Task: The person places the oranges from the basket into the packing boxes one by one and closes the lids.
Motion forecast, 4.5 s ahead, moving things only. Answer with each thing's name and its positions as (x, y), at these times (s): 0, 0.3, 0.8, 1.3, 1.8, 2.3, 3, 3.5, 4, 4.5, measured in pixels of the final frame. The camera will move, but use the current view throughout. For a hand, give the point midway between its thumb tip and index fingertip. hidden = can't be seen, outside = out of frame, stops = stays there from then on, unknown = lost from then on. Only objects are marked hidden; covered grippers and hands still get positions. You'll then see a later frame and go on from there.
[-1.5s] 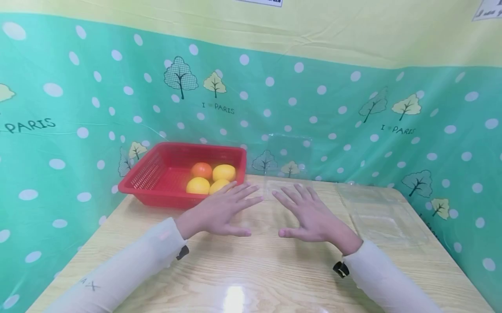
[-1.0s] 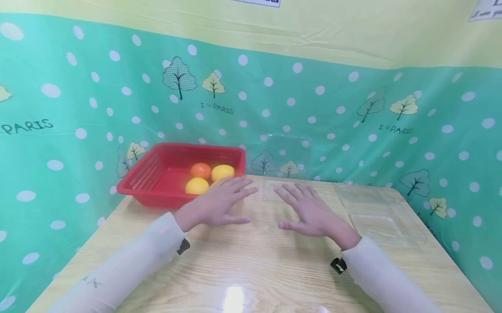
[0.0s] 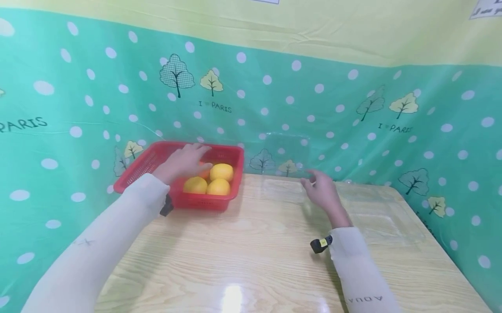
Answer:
red-orange tangerine: (202, 171) (202, 171) (202, 171) (202, 168) (203, 168) (204, 166) (210, 154) (239, 153) (261, 158) (273, 170)
left hand: (207, 159) (203, 162) (204, 164) (207, 171) (206, 172) (205, 171) (214, 153) (244, 153) (265, 160) (278, 172)
right hand: (303, 175) (309, 177) (310, 183) (308, 186) stops

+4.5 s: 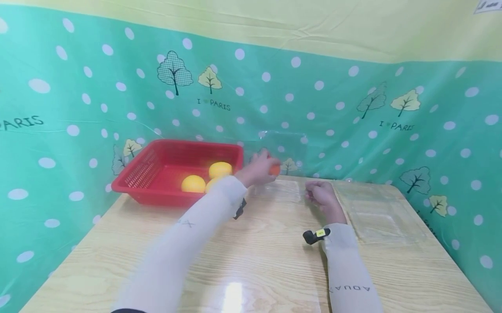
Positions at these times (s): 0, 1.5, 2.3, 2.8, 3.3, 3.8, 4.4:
red-orange tangerine: (272, 169) (277, 182) (286, 181) stops
left hand: (277, 170) (279, 174) (239, 154) (224, 158) (227, 172) (229, 175) (228, 176)

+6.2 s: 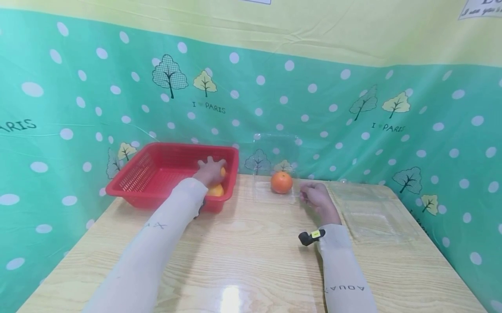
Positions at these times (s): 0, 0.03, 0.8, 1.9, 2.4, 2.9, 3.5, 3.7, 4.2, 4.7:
yellow orange: (219, 172) (219, 172) (217, 154) (256, 156) (265, 169) (270, 174) (270, 174) (269, 176) (267, 180) (268, 181)
left hand: (220, 176) (219, 175) (223, 152) (261, 156) (271, 168) (273, 171) (273, 170) (272, 170) (269, 173) (268, 169)

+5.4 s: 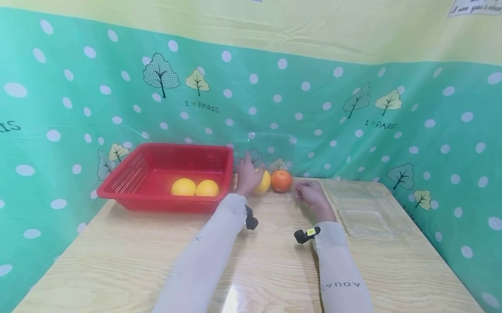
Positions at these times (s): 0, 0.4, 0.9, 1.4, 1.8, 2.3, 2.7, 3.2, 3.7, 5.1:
left hand: (252, 157) (252, 158) (252, 151) (254, 147) (251, 154) (252, 166) (252, 180) (250, 189) (250, 193) (251, 194)
right hand: (295, 186) (294, 187) (294, 186) (295, 186) (294, 185) (294, 185) (293, 186) (295, 186) (298, 187) (284, 194)

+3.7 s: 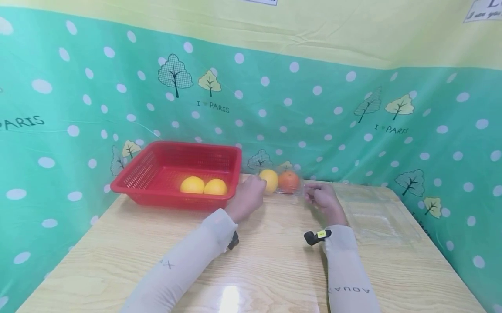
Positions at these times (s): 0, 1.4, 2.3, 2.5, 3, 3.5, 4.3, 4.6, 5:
left hand: (258, 193) (259, 194) (260, 194) (260, 193) (261, 195) (263, 189) (265, 182) stops
right hand: (305, 189) (292, 195) (295, 193) (295, 193) (294, 196) (292, 190) (290, 184) stops

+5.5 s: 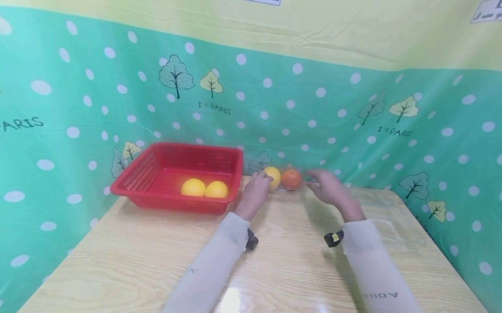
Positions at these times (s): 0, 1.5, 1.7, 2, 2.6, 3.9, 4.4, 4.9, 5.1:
clear plastic clamshell box: (376, 217) (376, 217) (376, 217) (373, 218) (372, 218) hidden hidden hidden (346, 188)

